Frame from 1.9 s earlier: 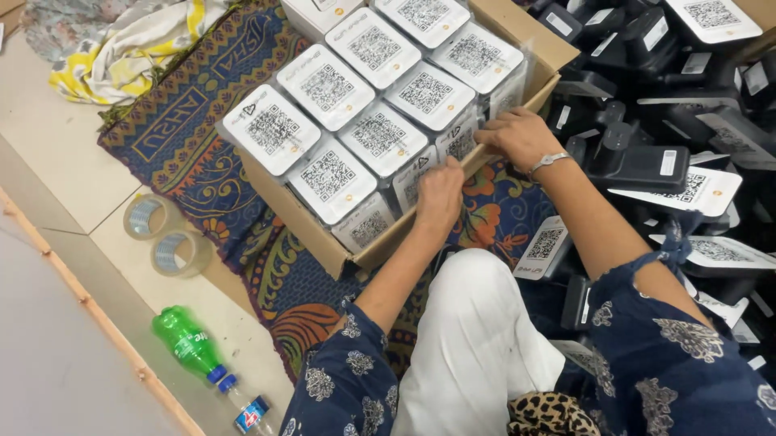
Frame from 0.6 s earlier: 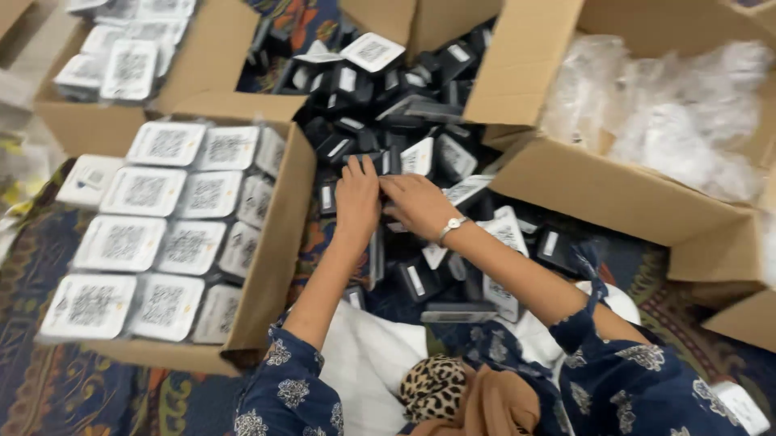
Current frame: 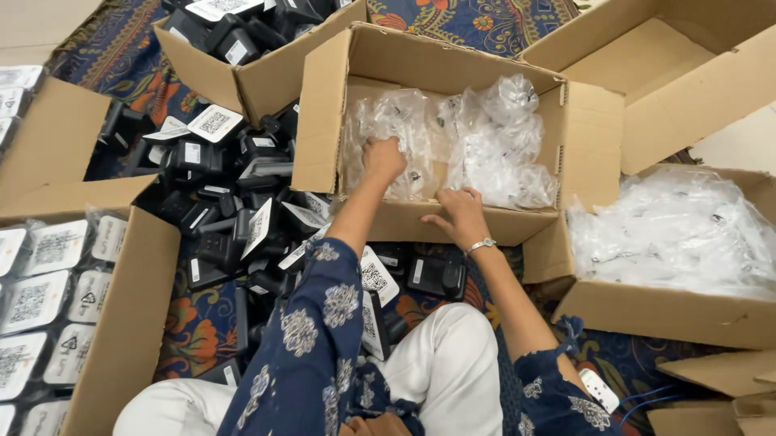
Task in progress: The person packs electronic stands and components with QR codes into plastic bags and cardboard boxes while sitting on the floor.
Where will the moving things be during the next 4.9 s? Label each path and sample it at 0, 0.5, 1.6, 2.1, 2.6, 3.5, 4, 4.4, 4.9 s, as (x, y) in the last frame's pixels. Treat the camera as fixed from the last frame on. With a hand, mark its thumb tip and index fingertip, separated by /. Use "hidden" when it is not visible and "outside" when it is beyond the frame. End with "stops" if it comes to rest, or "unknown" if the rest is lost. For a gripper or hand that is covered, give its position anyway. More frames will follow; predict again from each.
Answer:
QR code stand: (313, 357) (313, 357) (313, 357) (313, 357) (313, 357) (313, 357) (301, 351) (305, 347) (405, 271)
clear plastic bag: (406, 139) (424, 135) (357, 244) (368, 283) (294, 246) (274, 287) (269, 280) (256, 287) (279, 277)
left hand: (401, 156)/(395, 143) (432, 165)/(423, 157) (284, 250)/(297, 240) (360, 248)/(348, 240) (227, 241)/(258, 241) (314, 304)/(290, 279) (234, 281)/(224, 274) (219, 269)/(212, 274) (234, 265)/(232, 263)
right hand: (422, 218)/(441, 203) (425, 217)/(441, 200) (416, 232)/(415, 229) (397, 243)/(387, 249) (404, 277)/(379, 284) (324, 284)/(309, 282) (310, 335)/(314, 320) (304, 335)/(316, 312) (420, 300)/(412, 290)

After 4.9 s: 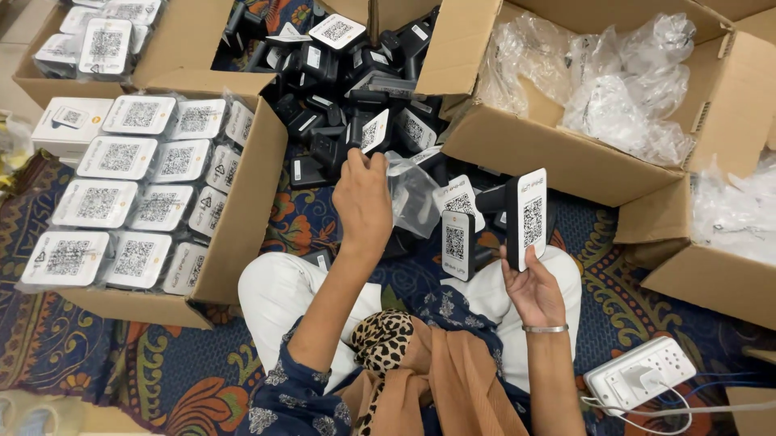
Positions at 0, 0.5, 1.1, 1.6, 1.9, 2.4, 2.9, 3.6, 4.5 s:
QR code stand: (524, 218) (480, 228) (489, 235) (453, 222) (430, 235) (425, 258) (422, 283) (426, 279) (432, 293)
clear plastic bag: (413, 194) (427, 194) (422, 184) (420, 209) (418, 227) (424, 254) (425, 268) (430, 259) (432, 290)
left hand: (378, 172)/(377, 169) (441, 182)/(441, 175) (447, 223)/(443, 217) (495, 264)/(507, 252) (501, 269)/(522, 253) (481, 223)/(474, 229) (397, 246)/(408, 223) (400, 245)/(378, 196) (437, 294)/(446, 259)
right hand: (533, 250)/(522, 239) (501, 257)/(492, 232) (508, 259)/(501, 250) (483, 270)/(484, 251) (481, 267)/(480, 253) (459, 254)/(455, 232) (475, 259)/(443, 256) (473, 253)/(486, 224) (443, 260)/(443, 252)

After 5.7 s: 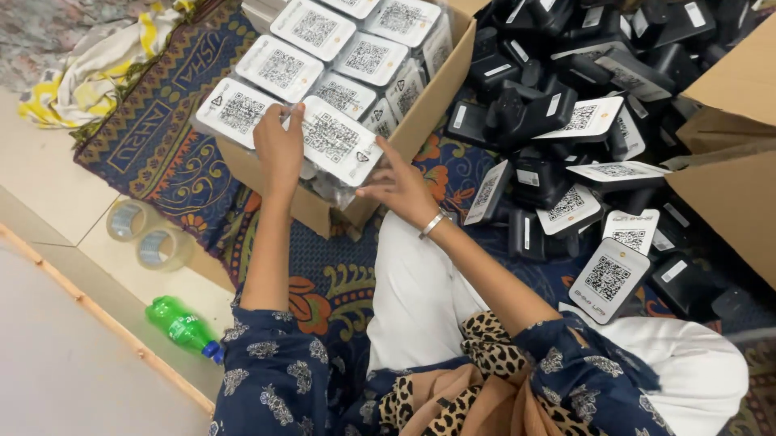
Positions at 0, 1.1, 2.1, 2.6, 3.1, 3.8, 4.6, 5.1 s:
QR code stand: (333, 140) (319, 173) stops
clear plastic bag: (331, 148) (318, 175) stops
clear plastic bag: hidden hidden outside outside (664, 261) (618, 287) (620, 265) (612, 259)
left hand: (302, 108)/(288, 116) (389, 118)/(392, 106) outside outside (567, 237)/(572, 225) (568, 249)/(552, 246) (581, 230)/(577, 197) (568, 222)/(554, 186)
right hand: (361, 193)/(380, 135) (450, 210)/(472, 154) outside (774, 277)/outside (734, 345)/(739, 294) (689, 320)/(678, 314) (700, 326)/(679, 300) (695, 323)/(684, 309)

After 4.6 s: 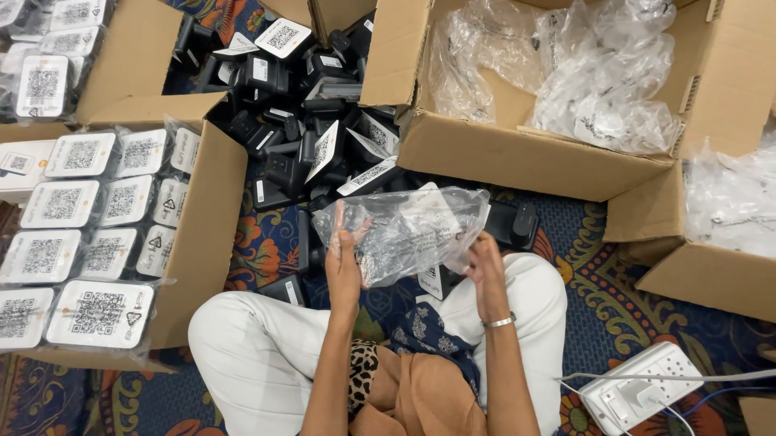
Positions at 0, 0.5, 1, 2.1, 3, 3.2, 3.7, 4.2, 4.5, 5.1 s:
QR code stand: (430, 279) (430, 279) (430, 279) (444, 226) (436, 236) (436, 249) (410, 234) (417, 238) (403, 269) (397, 281)
clear plastic bag: (404, 233) (398, 231) (457, 238) (352, 228) (377, 227) (370, 220) (387, 214) (411, 240) (410, 266) (398, 261)
left hand: (343, 229)/(340, 203) (334, 228)/(321, 204) (389, 243)/(372, 221) (334, 186)/(327, 186) (389, 189)/(386, 190) (417, 208)/(411, 207) (474, 259)/(469, 253) (493, 278)/(488, 270) (452, 252)/(450, 242) (373, 247)/(398, 232)
right hand: (485, 242)/(472, 230) (487, 240)/(481, 233) (493, 243)/(489, 224) (477, 237)/(472, 229) (472, 257)/(463, 242) (468, 256)/(455, 246) (462, 262)/(454, 248) (448, 252)/(450, 248) (445, 261)/(436, 245) (428, 242)/(412, 237)

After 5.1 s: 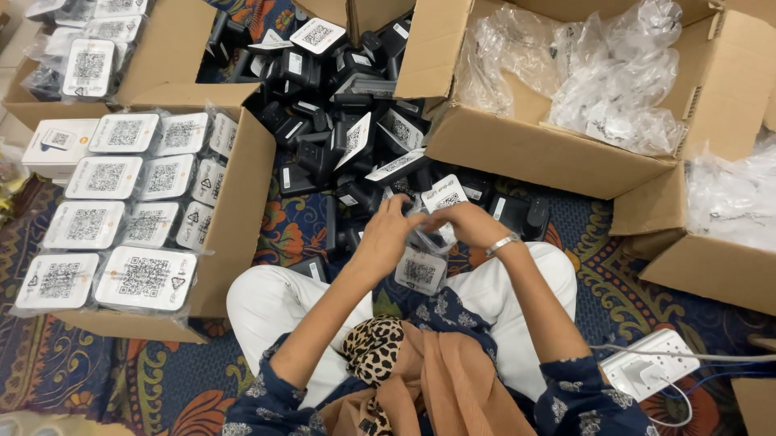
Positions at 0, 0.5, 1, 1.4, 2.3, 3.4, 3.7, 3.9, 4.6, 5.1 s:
QR code stand: (420, 266) (424, 265) (422, 273) (421, 278) (438, 245) (136, 203) (144, 210) (155, 212) (155, 220) (155, 220)
clear plastic bag: (421, 248) (430, 244) (423, 256) (425, 264) (438, 247) (139, 206) (147, 212) (157, 215) (157, 221) (157, 221)
left hand: (400, 232)/(424, 219) (392, 204)/(394, 194) (410, 231)/(407, 223) (423, 242)/(423, 233) (426, 227)/(413, 232) (142, 200)/(124, 194) (155, 213)/(145, 200) (161, 209)/(150, 199) (428, 129)/(441, 103) (495, 97)/(485, 76)
right hand: (448, 232)/(433, 227) (482, 235)/(484, 231) (441, 255)/(436, 246) (440, 246)/(438, 236) (482, 236)/(481, 230) (188, 236)/(195, 186) (201, 243)/(193, 197) (216, 249)/(199, 203) (505, 153)/(528, 122) (517, 150)/(533, 134)

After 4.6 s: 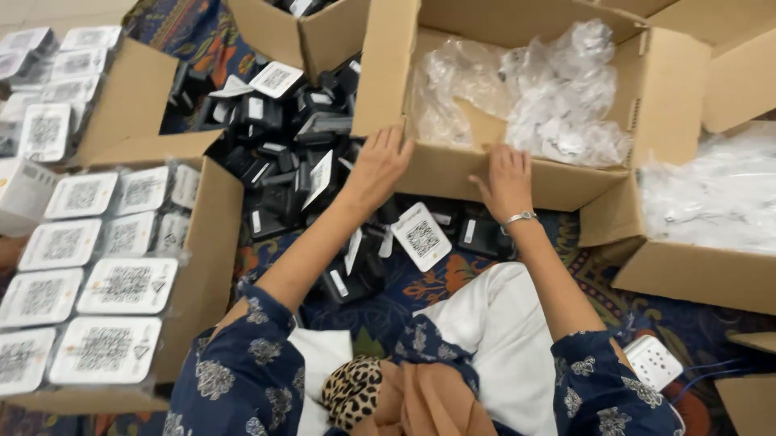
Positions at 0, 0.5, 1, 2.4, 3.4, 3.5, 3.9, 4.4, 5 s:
clear plastic bag: (439, 103) (436, 104) (507, 61) (406, 254) (431, 278) (429, 274) (443, 293) (435, 285) (381, 256)
left hand: (396, 161)/(405, 135) (458, 121)/(447, 102) (490, 73)/(495, 64) (369, 262)/(360, 255) (361, 251)/(365, 251) (364, 250)/(361, 249) (411, 267)/(403, 272) (356, 236)/(342, 229) (352, 227)/(316, 208)
right hand: (473, 176)/(491, 145) (484, 172)/(497, 155) (483, 173)/(489, 156) (430, 255)/(409, 248) (439, 289)/(423, 234) (442, 289)/(421, 238) (442, 279)/(419, 236) (446, 275)/(432, 233) (430, 281)/(428, 238)

